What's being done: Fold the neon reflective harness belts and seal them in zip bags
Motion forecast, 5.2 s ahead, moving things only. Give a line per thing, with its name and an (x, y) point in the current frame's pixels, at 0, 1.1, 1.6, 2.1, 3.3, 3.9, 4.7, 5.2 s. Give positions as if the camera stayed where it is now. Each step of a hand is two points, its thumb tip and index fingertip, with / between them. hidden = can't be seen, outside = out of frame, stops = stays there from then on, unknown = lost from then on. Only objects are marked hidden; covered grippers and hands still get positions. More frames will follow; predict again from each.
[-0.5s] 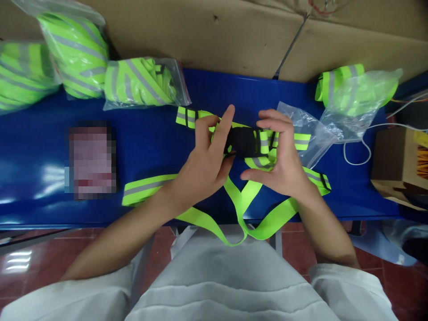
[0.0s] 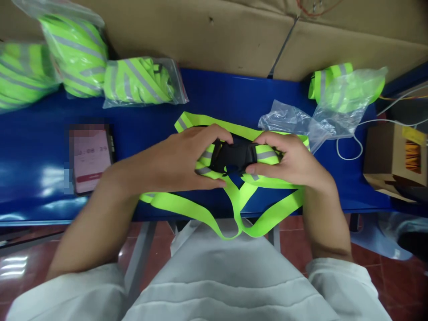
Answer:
neon reflective harness belt with black buckle: (237, 169) (235, 166) (209, 148) (248, 143) (237, 141) (236, 147) (245, 157) (239, 157)
left hand: (224, 181)/(228, 143) (241, 189)/(243, 171) (232, 214)/(245, 185) (241, 201)/(240, 187) (216, 172)/(221, 139) (257, 150)/(261, 107) (295, 145)/(286, 100) (286, 121)/(282, 108)
right hand: (244, 171)/(252, 154) (255, 129)/(246, 122) unknown

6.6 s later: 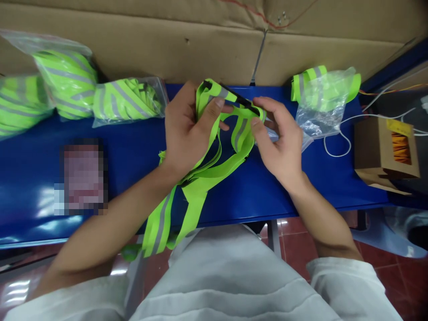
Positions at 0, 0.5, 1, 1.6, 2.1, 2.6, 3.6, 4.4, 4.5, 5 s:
neon reflective harness belt with black buckle: (207, 159) (208, 161) (202, 164) (211, 163) (207, 165) (206, 169) (215, 175) (208, 178) (206, 181) (209, 184)
left hand: (231, 96)/(225, 103) (224, 100)/(218, 108) (211, 89)/(212, 89) (229, 114)/(226, 120) (236, 130)/(231, 122) (240, 146)/(240, 123) (246, 178)/(245, 162) (233, 171)/(229, 166) (232, 177)/(227, 171) (234, 180)/(229, 178)
right hand: (251, 123)/(252, 104) (243, 121)/(247, 110) (238, 128)/(233, 117) (249, 115)/(242, 120) (240, 127)/(238, 129) (240, 125)/(228, 124) (245, 123)/(247, 129) (217, 162)/(220, 147) (216, 162)/(222, 156) (216, 172)/(213, 152)

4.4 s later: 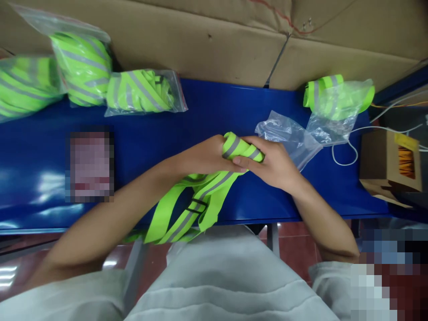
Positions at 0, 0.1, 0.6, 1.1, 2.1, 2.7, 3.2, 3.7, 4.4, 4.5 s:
neon reflective harness belt with black buckle: (221, 177) (219, 180) (220, 183) (225, 183) (237, 174) (224, 180) (222, 184) (225, 193) (238, 185) (240, 183)
left hand: (246, 171)/(241, 166) (245, 177)/(239, 172) (246, 180)/(239, 179) (243, 199)/(254, 190) (243, 192)/(237, 196) (243, 182)/(237, 193) (242, 192)/(244, 192) (233, 206)/(233, 208) (242, 202)/(243, 207) (244, 205)/(243, 207)
right hand: (231, 162)/(234, 146) (230, 161)/(234, 156) (229, 172)/(225, 151) (235, 161)/(240, 167) (252, 137)/(244, 142) (232, 184)/(219, 150) (227, 171)/(220, 155) (228, 187)/(219, 165) (245, 165)/(246, 167) (247, 162)/(250, 165)

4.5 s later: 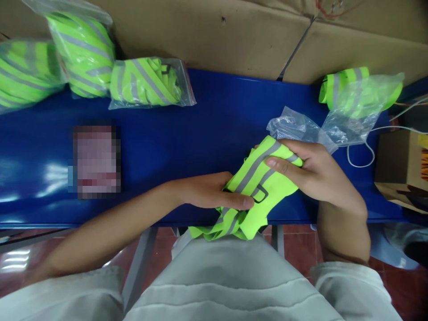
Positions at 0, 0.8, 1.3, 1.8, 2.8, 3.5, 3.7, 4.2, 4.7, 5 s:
neon reflective harness belt with black buckle: (253, 185) (248, 178) (248, 169) (244, 167) (244, 173) (247, 176) (247, 182) (251, 175) (241, 181) (240, 177)
left hand: (260, 210)/(254, 210) (259, 198)/(258, 190) (250, 185)/(250, 176) (254, 185)/(254, 176) (251, 192)/(255, 186) (251, 201)/(256, 190) (249, 209)/(253, 206) (250, 199)/(257, 170) (253, 193)/(243, 196) (252, 182)/(243, 183)
right hand: (263, 164)/(263, 166) (261, 151)/(263, 135) (266, 143)/(266, 137) (258, 146)/(255, 131) (256, 143)/(247, 129) (258, 162)/(250, 139) (257, 170)/(251, 158) (259, 154)/(265, 142) (245, 166)/(244, 149) (247, 162)/(250, 146)

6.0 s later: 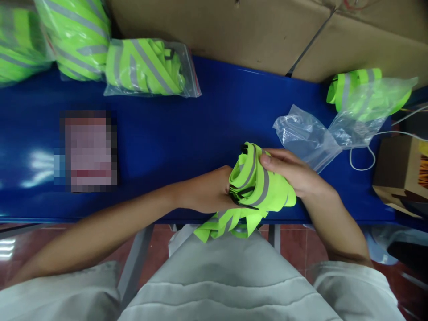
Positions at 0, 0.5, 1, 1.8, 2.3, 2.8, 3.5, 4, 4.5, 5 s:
neon reflective harness belt with black buckle: (253, 187) (241, 182) (242, 181) (251, 176) (250, 175) (257, 172) (259, 167) (260, 166) (259, 167) (264, 160)
left hand: (259, 211)/(261, 204) (252, 190)/(256, 184) (259, 198)/(257, 189) (272, 197)/(264, 189) (256, 189)/(250, 187) (256, 190)/(245, 189) (266, 196)/(261, 169) (266, 185)/(269, 184) (264, 197)/(263, 194) (266, 194)/(262, 176)
right hand: (255, 158)/(240, 162) (237, 196)/(239, 149) (243, 171)/(248, 146) (243, 166)/(254, 140) (249, 168)/(263, 141) (265, 164)/(277, 139) (262, 160)/(285, 129) (264, 154)/(292, 122) (263, 155)/(291, 119) (274, 148)/(295, 120)

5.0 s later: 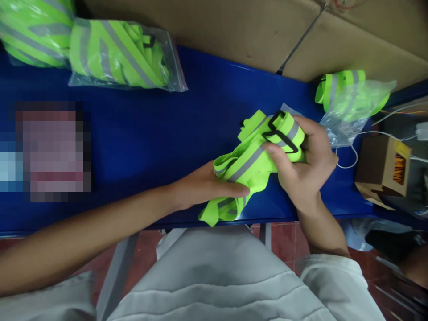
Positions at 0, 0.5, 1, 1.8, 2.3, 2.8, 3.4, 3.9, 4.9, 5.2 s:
neon reflective harness belt with black buckle: (254, 160) (253, 160) (247, 164) (256, 159) (263, 161) (260, 151) (248, 169) (250, 168) (244, 168) (243, 167)
left hand: (256, 196)/(252, 177) (256, 195)/(254, 175) (257, 197)/(260, 179) (227, 156)/(249, 147) (238, 181)/(237, 184) (216, 147)/(219, 154) (249, 201)/(242, 184) (258, 200)/(255, 166) (258, 197)/(250, 191) (248, 188)/(249, 190)
right hand: (264, 149)/(285, 120) (267, 145)/(273, 127) (265, 137)/(251, 145) (280, 124)/(271, 127) (290, 115)/(276, 127) (288, 116)/(282, 118) (259, 167)/(262, 134) (243, 170)/(261, 132) (236, 170)/(251, 137) (244, 162)/(262, 131)

